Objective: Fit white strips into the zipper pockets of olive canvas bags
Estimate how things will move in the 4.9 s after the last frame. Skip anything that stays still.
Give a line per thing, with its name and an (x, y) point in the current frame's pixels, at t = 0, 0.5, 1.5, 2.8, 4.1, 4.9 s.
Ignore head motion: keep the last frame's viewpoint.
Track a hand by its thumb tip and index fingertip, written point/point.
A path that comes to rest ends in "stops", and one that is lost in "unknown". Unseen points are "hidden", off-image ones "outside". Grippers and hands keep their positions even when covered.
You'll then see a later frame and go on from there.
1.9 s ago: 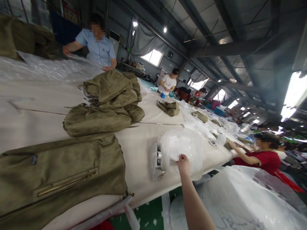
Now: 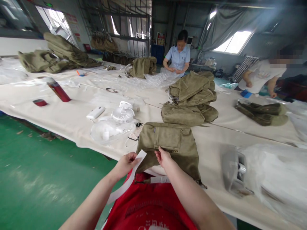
white strip: (129, 180) (129, 173) (131, 174) (150, 162) (155, 171) (160, 166)
left hand: (141, 159)/(138, 162) (137, 165)/(137, 168) (142, 168)/(138, 172) (156, 158)/(150, 165) (172, 154)/(168, 159) (175, 150)/(172, 153)
right hand: (159, 147)/(158, 151) (160, 154)/(160, 155) (161, 157)/(160, 155) (163, 154)/(160, 153) (178, 156)/(177, 149) (175, 151)/(175, 157)

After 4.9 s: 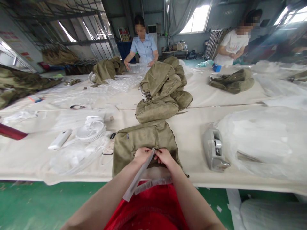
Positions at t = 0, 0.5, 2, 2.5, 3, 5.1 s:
white strip: (140, 174) (141, 183) (148, 162) (149, 157) (148, 165) (142, 171)
left hand: (153, 150)/(152, 153) (152, 156)/(153, 157) (152, 156)/(153, 159) (152, 157)/(152, 159) (153, 156)/(153, 158) (153, 158)/(153, 163)
right hand: (153, 151)/(155, 157) (155, 152)/(155, 156) (205, 150)/(202, 147) (224, 157)/(224, 161) (224, 168)/(227, 175) (152, 160)/(152, 160)

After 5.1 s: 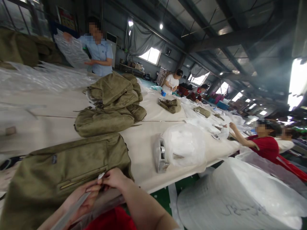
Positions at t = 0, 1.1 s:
white strip: (79, 203) (89, 209)
left hand: (101, 178)/(100, 185) (94, 184)/(96, 187)

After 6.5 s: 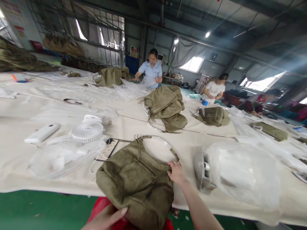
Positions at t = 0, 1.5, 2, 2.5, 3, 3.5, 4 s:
olive canvas bag: (137, 182) hidden (141, 159) stops
white strip: hidden hidden hidden (212, 161) (138, 186) (102, 210) (106, 210)
right hand: (170, 172)/(168, 166) (215, 171)/(210, 171) (222, 178)/(220, 179) (226, 169)/(224, 164) (145, 202)/(140, 200) (149, 165)/(151, 168) (147, 180)/(147, 179)

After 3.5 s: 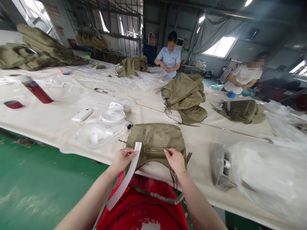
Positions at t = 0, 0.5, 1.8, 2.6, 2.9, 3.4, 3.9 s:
white strip: (127, 178) (130, 178) (139, 183) (146, 180) (149, 175) (151, 172) (152, 171)
left hand: (139, 151)/(137, 156) (145, 166)/(143, 170) (156, 169)/(151, 172) (162, 159)/(158, 164) (163, 155)/(160, 160) (165, 153)/(162, 156) (166, 150)/(164, 156)
right hand: (165, 151)/(167, 154) (164, 163)/(163, 162) (167, 159)/(165, 159) (166, 155)/(165, 152) (167, 156)/(165, 148) (167, 152)/(165, 157) (166, 151)/(165, 157)

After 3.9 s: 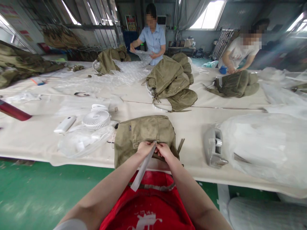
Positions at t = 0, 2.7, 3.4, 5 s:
white strip: (143, 167) (148, 161) (147, 166) (140, 170)
left hand: (155, 143)/(154, 150) (155, 147)/(154, 152) (153, 149)/(153, 153) (150, 149)/(154, 151)
right hand: (155, 144)/(155, 150) (218, 170)/(218, 174) (151, 149)/(153, 153) (151, 152)/(151, 154)

